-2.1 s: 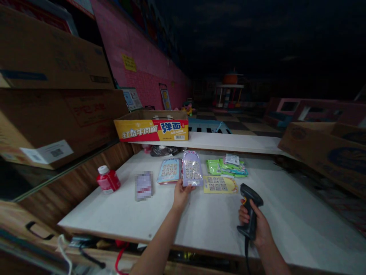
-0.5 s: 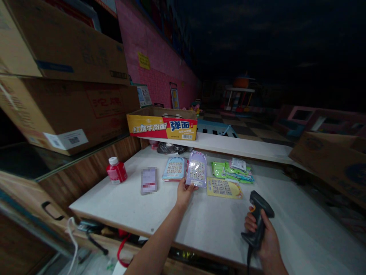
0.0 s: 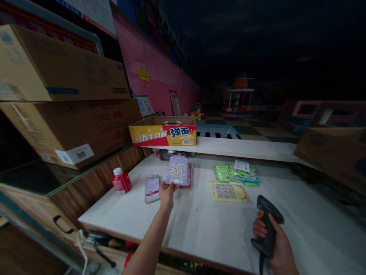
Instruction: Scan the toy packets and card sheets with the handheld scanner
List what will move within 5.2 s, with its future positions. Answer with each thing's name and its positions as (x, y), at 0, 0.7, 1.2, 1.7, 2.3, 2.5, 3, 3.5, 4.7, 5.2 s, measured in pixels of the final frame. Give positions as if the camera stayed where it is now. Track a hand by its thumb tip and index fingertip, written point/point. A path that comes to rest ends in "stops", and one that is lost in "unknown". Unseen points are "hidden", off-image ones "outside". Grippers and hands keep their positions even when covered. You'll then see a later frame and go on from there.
black handheld barcode scanner: (268, 223) (266, 222) (266, 218) (267, 218) (231, 219) (231, 220) (247, 212) (263, 214) (261, 212) (260, 207)
yellow card sheet: (228, 192) (228, 192) (228, 189) (221, 195) (201, 174) (202, 175) (203, 177) (187, 167) (179, 170) (180, 172)
left hand: (175, 179)/(171, 181) (183, 188)/(183, 182) (217, 193)/(217, 181) (214, 194)/(206, 191) (198, 185)/(194, 185) (197, 185)/(195, 185) (198, 187)/(196, 187) (180, 178)/(179, 176) (192, 177)/(188, 171) (220, 171)/(216, 168)
right hand: (265, 215)/(263, 217) (265, 214)/(262, 217) (266, 209)/(257, 209) (266, 210)/(261, 212) (223, 210)/(224, 217) (222, 212)/(224, 222) (241, 202)/(240, 207) (260, 208)/(257, 209) (260, 204)/(256, 206) (259, 199)/(254, 202)

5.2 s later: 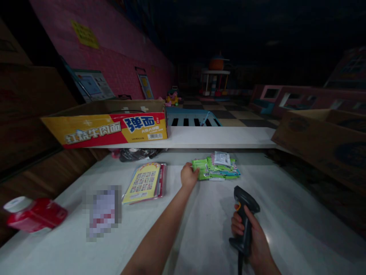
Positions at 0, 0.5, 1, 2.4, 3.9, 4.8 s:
black handheld barcode scanner: (245, 215) (245, 215) (244, 218) (242, 208) (243, 204) (239, 207)
green toy packet: (200, 167) (200, 169) (192, 181) (183, 178) (174, 171) (174, 171)
pink toy packet: hidden hidden (200, 168) (200, 168) (201, 166) (195, 176)
left hand: (198, 170)/(193, 166) (199, 172)/(195, 171) (189, 182)/(187, 180) (183, 186)/(179, 174) (203, 171)/(196, 166) (191, 176)/(189, 178)
right hand: (243, 206)/(238, 209) (244, 206)/(238, 208) (241, 208)/(235, 209) (240, 199)/(235, 201) (242, 195)/(236, 197) (237, 199)/(231, 200)

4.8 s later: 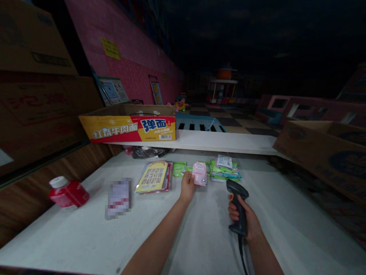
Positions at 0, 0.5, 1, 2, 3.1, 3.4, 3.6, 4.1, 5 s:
black handheld barcode scanner: (238, 204) (234, 208) (236, 207) (238, 207) (234, 207) (234, 212) (242, 218) (236, 201) (237, 198)
pink toy packet: (200, 173) (191, 176) (188, 178) (181, 182) (178, 184) stops
green toy packet: hidden (203, 169) (203, 169) (203, 169) (197, 176) (196, 177) (196, 176) (197, 177) (185, 171)
left hand: (196, 173)/(193, 176) (187, 179)/(188, 177) unknown
right hand: (237, 196)/(231, 197) (231, 201)/(226, 205) (233, 198)/(227, 203) (236, 198)/(228, 201) (231, 199)/(223, 202) (227, 204)/(226, 208) (234, 212)/(233, 215) (235, 191)/(229, 195) (237, 191)/(231, 192)

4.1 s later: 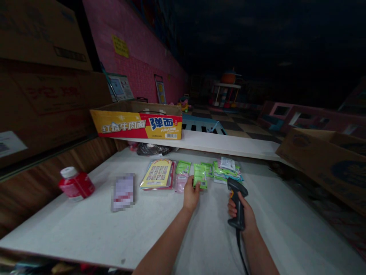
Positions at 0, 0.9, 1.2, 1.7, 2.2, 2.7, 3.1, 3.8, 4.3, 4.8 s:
black handheld barcode scanner: (238, 201) (238, 198) (239, 199) (239, 198) (238, 196) (237, 199) (233, 208) (239, 211) (241, 200) (241, 200)
green toy packet: (200, 176) (188, 170) (184, 168) stops
green toy packet: (207, 169) (207, 169) (207, 169) (207, 169) (207, 165) (205, 179) (202, 179) (203, 179) (198, 177) (189, 181)
right hand: (237, 191)/(231, 195) (239, 192)/(233, 193) (239, 192)/(233, 193) (239, 190)/(234, 193) (239, 189)/(233, 192) (237, 190)/(231, 192) (228, 199)/(226, 202) (233, 200)/(231, 205) (241, 193)/(237, 195) (241, 192)/(236, 194)

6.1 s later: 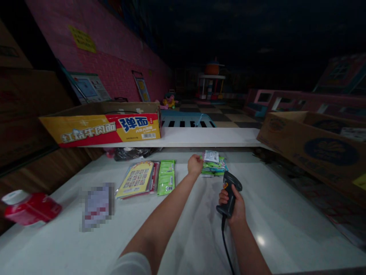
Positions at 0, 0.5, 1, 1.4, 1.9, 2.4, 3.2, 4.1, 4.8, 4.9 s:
black handheld barcode scanner: (230, 192) (229, 192) (224, 195) (219, 217) (222, 218) (227, 194) stops
silver-white toy packet: (211, 157) (208, 159) (196, 186) (193, 184) (194, 185) (196, 184) hidden (166, 168) stops
left hand: (202, 160)/(201, 159) (204, 161)/(201, 162) (185, 182)/(188, 183) stops
right hand: (230, 185)/(227, 187) (230, 185)/(226, 186) (222, 187)/(219, 191) (209, 216)/(215, 221) (212, 211)/(216, 218) (229, 188)/(224, 189) (228, 188)/(224, 189) (228, 187)/(224, 188) (228, 184)/(224, 186) (228, 184)/(224, 186)

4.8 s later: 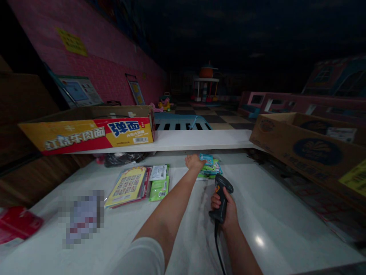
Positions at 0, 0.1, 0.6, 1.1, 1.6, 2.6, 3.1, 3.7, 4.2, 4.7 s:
black handheld barcode scanner: (221, 196) (221, 196) (219, 198) (216, 224) (220, 208) (225, 198) (225, 198) stops
blue toy packet: (206, 160) (205, 160) (185, 182) (184, 183) (185, 184) (161, 189) stops
left hand: (206, 161)/(199, 160) (205, 161)/(199, 161) (184, 186)/(179, 183) (182, 189)/(181, 189) (182, 190)/(183, 189) (157, 191)/(157, 188) (171, 201)/(172, 189) (196, 173)/(199, 169) (213, 167)/(205, 164) (202, 171)/(201, 171)
right hand: (222, 188)/(218, 190) (222, 187)/(219, 190) (219, 189)/(215, 192) (207, 216)/(210, 221) (215, 199)/(214, 203) (225, 191)/(222, 192) (224, 191)/(221, 192) (225, 188)/(222, 190) stops

